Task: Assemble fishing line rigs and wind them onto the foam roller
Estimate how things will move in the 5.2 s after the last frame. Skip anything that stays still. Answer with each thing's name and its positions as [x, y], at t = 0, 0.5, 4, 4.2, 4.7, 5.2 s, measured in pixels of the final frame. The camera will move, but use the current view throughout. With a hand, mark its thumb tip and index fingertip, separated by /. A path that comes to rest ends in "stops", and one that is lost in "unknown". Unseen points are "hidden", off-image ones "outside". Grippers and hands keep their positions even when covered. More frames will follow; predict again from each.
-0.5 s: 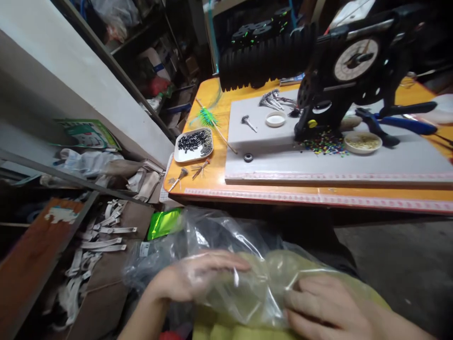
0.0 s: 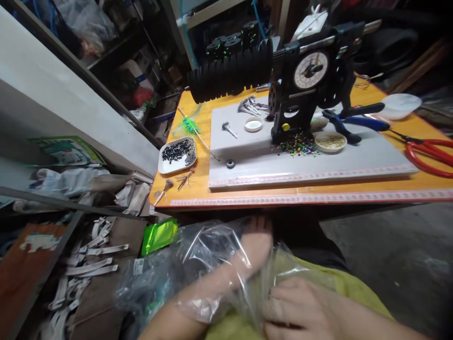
black foam disc: hidden [253, 248] [164, 158] [173, 143] [185, 89] [184, 83]
clear plastic bag: [202, 272] [193, 289] hidden hidden hidden hidden
right hand: [276, 337]/[268, 333] [278, 316]/[255, 262] [162, 147]/[169, 140] [148, 152]/[164, 138] [265, 133]/[252, 116] [177, 95]/[172, 60]

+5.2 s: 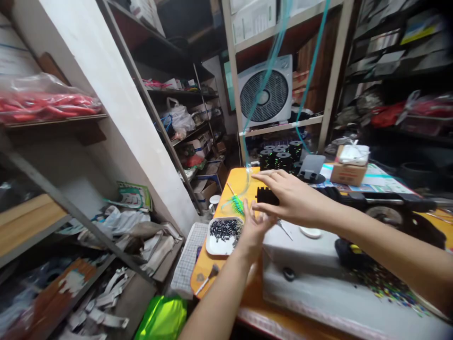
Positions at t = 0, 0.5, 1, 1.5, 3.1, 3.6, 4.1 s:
small black end nut: [289, 274] [285, 264] [281, 253] [249, 202] hidden hidden hidden
left hand: [276, 214]/[250, 196] [299, 302]/[316, 289] [287, 261]/[288, 251] [247, 195]/[246, 198] unknown
right hand: [254, 205]/[253, 179] [256, 207]/[263, 196] [257, 209]/[265, 197] [257, 207]/[265, 197] outside outside/[449, 199] outside

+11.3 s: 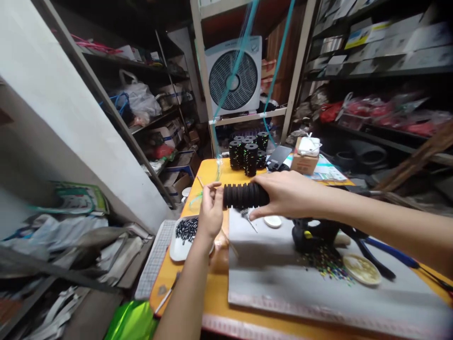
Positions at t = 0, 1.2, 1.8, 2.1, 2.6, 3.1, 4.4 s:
left hand: [220, 185]/[220, 186] [220, 187]/[223, 180] [217, 186]/[220, 181] [219, 188]/[220, 183] [216, 192]/[218, 187] [216, 195]/[216, 191] [222, 197]/[214, 191]
right hand: [248, 223]/[254, 196] [268, 212]/[266, 184] [283, 214]/[274, 179] [282, 205]/[281, 194] [312, 227]/[305, 209] [310, 267]/[306, 269] [308, 191]/[311, 193]

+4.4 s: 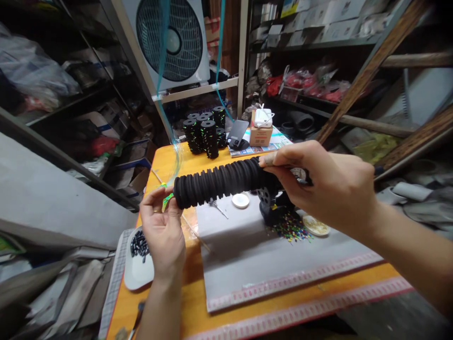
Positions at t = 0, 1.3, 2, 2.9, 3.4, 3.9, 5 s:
right hand: [274, 166]/[278, 170] [281, 181]/[273, 183] [269, 174]/[257, 176] [276, 230]/[265, 230] [275, 234]/[269, 238] [261, 173]/[249, 172] [276, 228]/[273, 232]

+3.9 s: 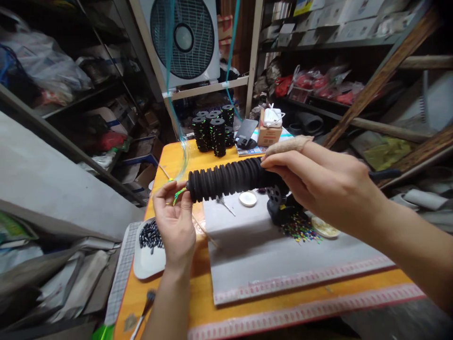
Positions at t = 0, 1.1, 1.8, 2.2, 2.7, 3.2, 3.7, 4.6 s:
right hand: [276, 169]/[264, 168] [285, 226]/[281, 230] [284, 190]/[278, 191] [265, 166]/[261, 170] [264, 166]/[261, 171] [261, 170]/[255, 174] [303, 242]/[307, 245] [293, 243]/[290, 245]

